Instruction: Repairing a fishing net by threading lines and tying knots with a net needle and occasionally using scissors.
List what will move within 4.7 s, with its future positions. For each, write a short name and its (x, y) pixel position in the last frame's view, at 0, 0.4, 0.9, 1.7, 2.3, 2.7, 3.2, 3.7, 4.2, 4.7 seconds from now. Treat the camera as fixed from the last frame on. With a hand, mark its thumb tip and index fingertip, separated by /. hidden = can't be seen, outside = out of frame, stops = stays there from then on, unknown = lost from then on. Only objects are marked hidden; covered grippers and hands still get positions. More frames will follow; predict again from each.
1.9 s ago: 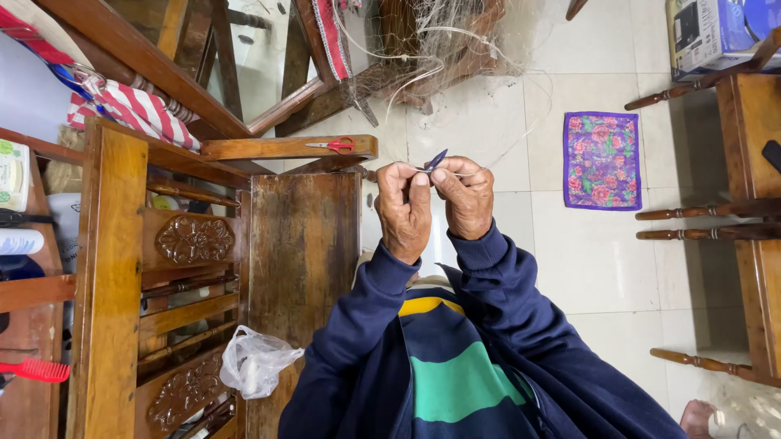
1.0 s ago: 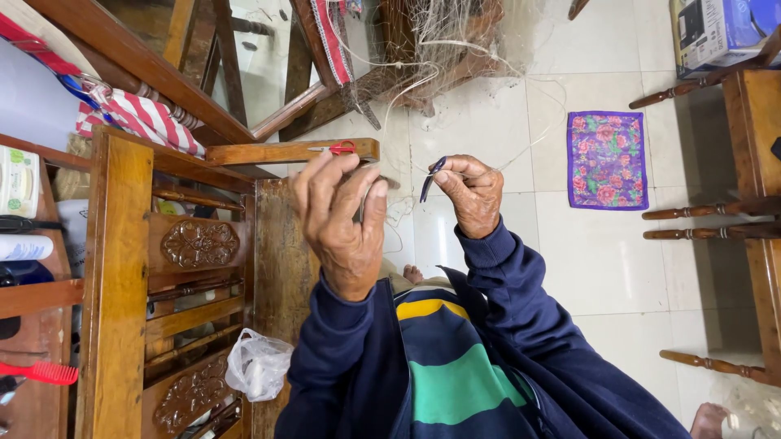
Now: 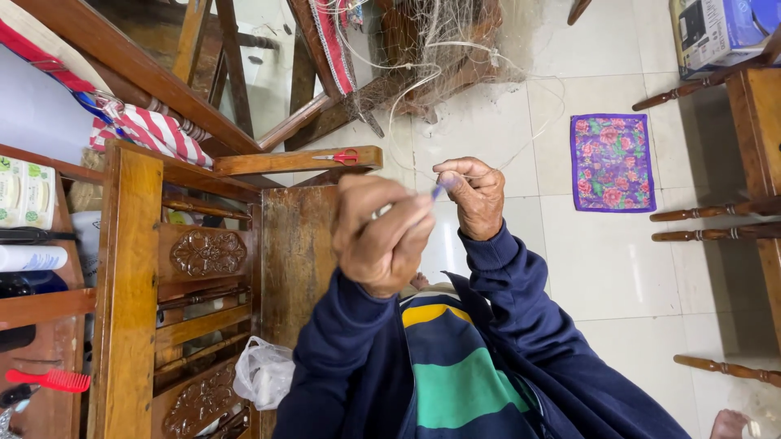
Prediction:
purple net needle: (432, 198) (408, 237) (423, 247) (401, 186) (393, 201) (387, 203) (407, 212) (441, 235) (460, 246) (460, 249)
white fishing net line: (449, 174) (442, 177) (446, 177) (438, 176) (431, 177) (435, 179) (437, 175) (441, 176) (441, 184) (439, 195)
left hand: (433, 217)/(429, 202) (372, 204)/(393, 200) (402, 208)/(420, 195) (425, 170)/(415, 159) (413, 180)/(413, 172) (405, 184)/(399, 168) (433, 197)/(429, 189) (458, 211)/(455, 204) (471, 224)/(474, 213) (472, 227)/(473, 219)
right hand: (442, 176)/(438, 168) (439, 176)/(432, 169) (445, 176)/(437, 170) (443, 176)/(438, 170) (438, 177)/(433, 172) (436, 176)/(431, 171) (438, 172)/(431, 168) (443, 173)/(437, 168) (439, 187)/(436, 180) (430, 199)/(430, 192)

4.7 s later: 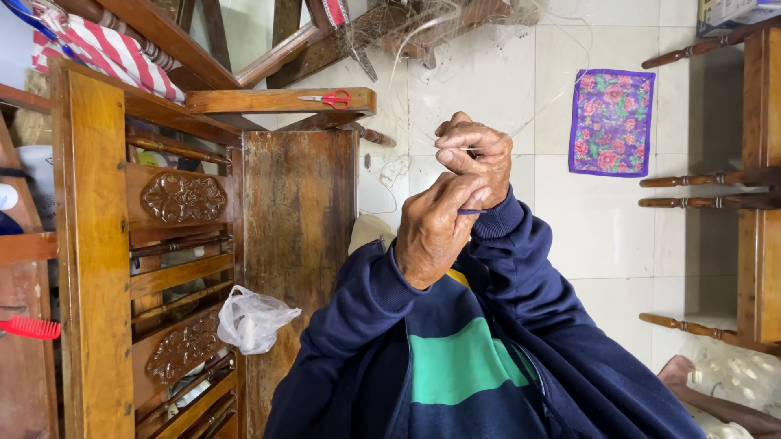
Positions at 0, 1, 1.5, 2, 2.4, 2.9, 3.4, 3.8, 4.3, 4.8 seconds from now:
purple net needle: (466, 212) (444, 239) (394, 247) (406, 279) (383, 258) (327, 187) (348, 204) (281, 217) (620, 288) (596, 327)
white fishing net line: (444, 149) (428, 167) (431, 163) (432, 149) (430, 146) (438, 142) (476, 101) (456, 108) (457, 123) (449, 144)
left hand: (481, 188)/(483, 179) (462, 211)/(467, 206) (413, 218)/(419, 212) (442, 254)/(446, 228) (361, 234)/(399, 239) (282, 161)/(322, 159) (354, 182)/(360, 178) (298, 214)/(311, 212) (609, 267)/(606, 277) (599, 299)/(593, 312)
right hand: (433, 154)/(434, 146) (419, 173)/(422, 169) (423, 165)/(429, 165) (427, 148)/(429, 149) (426, 143)/(427, 146) (433, 137)/(437, 140) (476, 94)/(478, 94) (456, 105)/(456, 108) (460, 122)/(459, 122) (453, 141)/(448, 143)

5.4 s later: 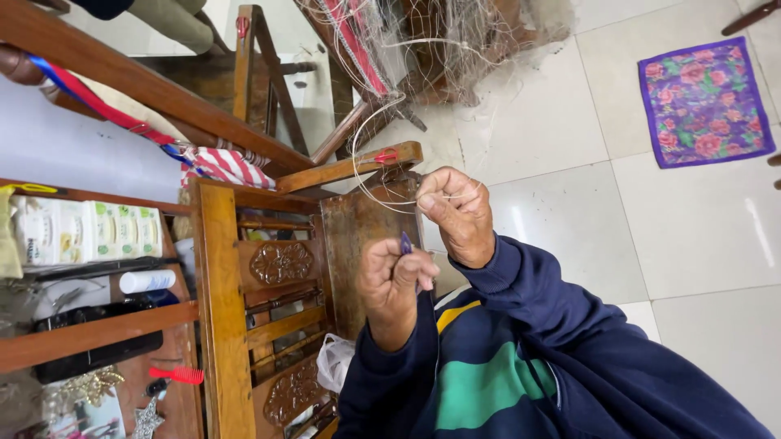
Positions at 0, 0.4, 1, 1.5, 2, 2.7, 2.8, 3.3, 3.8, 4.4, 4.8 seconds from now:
purple net needle: (408, 251) (389, 240) (433, 209) (434, 206) (423, 220) (448, 262) (453, 272) (518, 323) (445, 343) (481, 272) (475, 260)
white fishing net line: (422, 200) (426, 195) (460, 190) (476, 192) (516, 172) (559, 178) (552, 185) (522, 194) (507, 198) (501, 208) (492, 207)
left hand: (413, 258)/(412, 249) (396, 242)/(394, 238) (433, 200)/(437, 196) (427, 193)/(431, 189) (421, 214)/(424, 210) (462, 273)/(463, 247) (469, 284)/(474, 262) (529, 331)/(531, 326) (462, 349)/(465, 325) (482, 280)/(487, 273) (477, 267)/(482, 263)
right hand: (421, 196)/(421, 196) (429, 192)/(428, 191) (465, 188)/(465, 190) (478, 192)/(476, 192) (521, 171)/(520, 173) (562, 174)/(563, 179) (556, 179)/(556, 185) (519, 191)/(523, 194) (508, 196)/(510, 198) (499, 204)/(499, 206) (492, 205)/(491, 204)

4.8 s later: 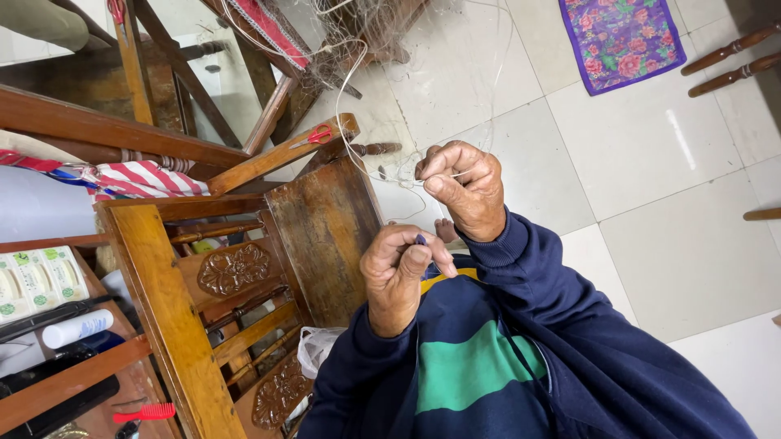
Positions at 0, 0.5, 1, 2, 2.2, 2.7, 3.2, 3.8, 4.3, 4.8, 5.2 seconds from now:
purple net needle: (420, 241) (434, 250) (429, 248) (414, 263) (413, 264) (376, 209) (369, 208) (374, 211) (410, 223) (469, 322) (408, 344)
white fishing net line: (428, 182) (425, 186) (424, 192) (414, 205) (411, 204) (415, 200) (414, 201) (416, 197) (412, 197) (403, 199) (404, 202)
left hand: (423, 249)/(428, 243) (439, 257)/(442, 250) (440, 252)/(440, 243) (454, 256)/(454, 250) (455, 256)/(453, 251) (367, 216)/(370, 201) (359, 211)/(360, 205) (376, 208)/(379, 208) (418, 223)/(420, 206) (480, 304)/(482, 301) (424, 336)/(435, 318)
right hand: (427, 180)/(426, 178) (429, 183)/(420, 179) (426, 194)/(417, 176) (409, 217)/(411, 209) (407, 212)/(416, 212) (408, 202)/(419, 205) (409, 203)/(420, 207) (415, 196)/(424, 201) (409, 200)/(418, 203) (399, 201)/(409, 204) (403, 204)/(410, 206)

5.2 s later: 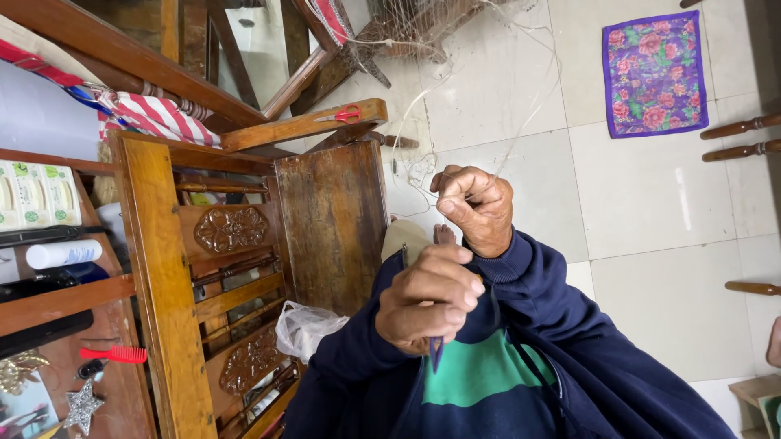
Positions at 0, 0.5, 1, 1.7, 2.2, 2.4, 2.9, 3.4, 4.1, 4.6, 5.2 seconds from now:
purple net needle: (436, 341) (482, 330) (498, 335) (558, 378) (574, 379) (575, 376) (571, 363) (574, 349) (580, 361) (575, 368) (560, 376)
white fishing net line: (441, 200) (447, 197) (437, 205) (436, 205) (432, 208) (429, 209) (433, 212) (441, 200) (430, 211) (421, 213) (423, 206)
left hand: (454, 338)/(467, 322) (496, 331)/(507, 316) (511, 331)/(522, 320) (569, 351)/(579, 348) (566, 366)/(595, 358) (568, 364)/(595, 354) (567, 352)/(592, 344) (570, 340)/(595, 331) (573, 349)/(601, 346) (571, 352)/(596, 352) (555, 359)/(581, 357)
right hand: (440, 202)/(445, 205) (449, 201)/(447, 196) (441, 214)/(429, 206) (440, 207)/(432, 205) (437, 209)/(429, 209) (433, 211)/(426, 209) (433, 222)/(429, 211) (434, 213)/(436, 191) (425, 217)/(429, 211) (418, 220)/(423, 219) (423, 209)/(429, 212)

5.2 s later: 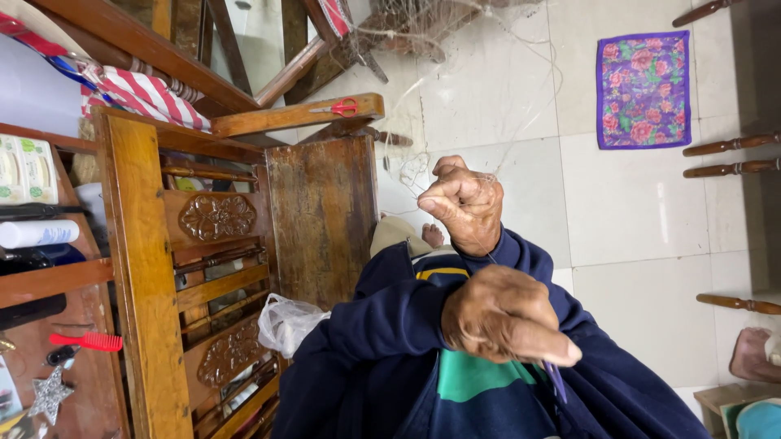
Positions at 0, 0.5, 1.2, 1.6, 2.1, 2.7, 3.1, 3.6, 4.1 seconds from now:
purple net needle: (553, 372) (519, 313) (512, 297) (507, 290) (480, 273) (290, 201) (295, 229) (290, 196) (312, 214)
white fishing net line: (422, 199) (422, 196) (427, 202) (433, 201) (442, 196) (452, 180) (465, 165) (461, 170) (455, 177)
left hand: (548, 355)/(574, 353) (515, 314)/(537, 297) (510, 301)/(525, 285) (512, 293)/(522, 280) (490, 279)/(497, 263) (286, 203)/(288, 190) (320, 209)/(320, 198) (289, 208)/(294, 190) (319, 216)/(311, 200)
right hand: (422, 202)/(427, 205) (417, 201)/(421, 196) (429, 207)/(427, 198) (471, 202)/(431, 199) (440, 197)/(442, 194) (454, 176)/(457, 182) (467, 162)/(467, 168) (461, 167)/(464, 172) (455, 175)/(460, 178)

